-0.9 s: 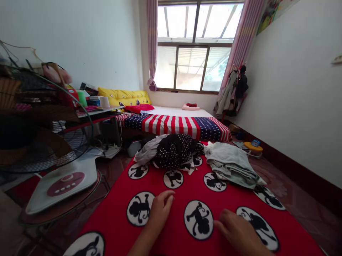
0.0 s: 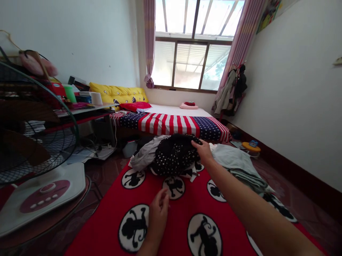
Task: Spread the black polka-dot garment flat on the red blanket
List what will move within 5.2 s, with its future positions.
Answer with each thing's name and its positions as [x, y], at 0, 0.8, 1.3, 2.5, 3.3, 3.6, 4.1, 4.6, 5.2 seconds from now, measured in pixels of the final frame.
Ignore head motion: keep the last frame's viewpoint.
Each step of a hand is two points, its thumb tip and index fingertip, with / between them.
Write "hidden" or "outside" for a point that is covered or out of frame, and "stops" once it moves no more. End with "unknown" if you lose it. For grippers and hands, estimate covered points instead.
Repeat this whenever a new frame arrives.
black polka-dot garment: [174, 154] [200, 252] [173, 231] [186, 237] outside outside outside [192, 238] [180, 237]
left hand: [167, 195]/[168, 190] [159, 221]/[157, 207] [166, 237]/[168, 222] [109, 240]/[121, 223] [207, 201]/[208, 191] [231, 220]/[225, 188] outside/[197, 254] [151, 214]/[149, 189] outside/[170, 254]
right hand: [190, 142]/[191, 141] outside [212, 229]/[213, 217] outside/[148, 244] unknown

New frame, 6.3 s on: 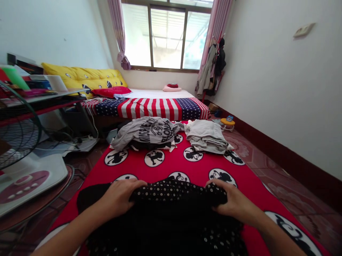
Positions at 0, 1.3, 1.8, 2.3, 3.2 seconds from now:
black polka-dot garment: [166, 217] [157, 196] [156, 197] [153, 199] [155, 193]
left hand: [133, 194]/[148, 180] [100, 192]/[112, 188] [85, 186]/[80, 186] [93, 248]/[103, 221] outside/[147, 229]
right hand: [213, 200]/[206, 186] [204, 190]/[209, 178] [205, 191]/[208, 181] [182, 231]/[176, 212] [203, 233]/[203, 189]

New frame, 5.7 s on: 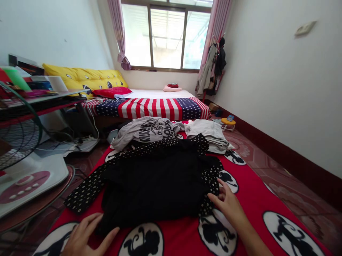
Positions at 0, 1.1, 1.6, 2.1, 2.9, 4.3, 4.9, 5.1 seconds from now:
black polka-dot garment: [155, 183] [145, 197] [149, 203] [155, 203] [159, 201] [160, 200] [160, 203] [161, 203]
right hand: [210, 191]/[217, 179] [209, 178]/[209, 176] [243, 196]/[244, 194] [206, 178]/[206, 174] [208, 178]/[208, 176] [177, 158]/[180, 150] stops

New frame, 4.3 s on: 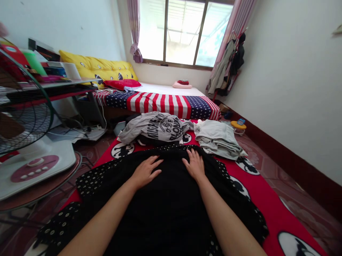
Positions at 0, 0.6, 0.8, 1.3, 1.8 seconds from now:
left hand: [160, 170]/[163, 160] [160, 168]/[163, 160] [160, 169]/[163, 160] [159, 167]/[161, 154] [141, 159]/[137, 150]
right hand: [184, 159]/[187, 150] [184, 158]/[187, 150] [184, 158]/[187, 150] [186, 157]/[194, 149] [209, 160]/[208, 156]

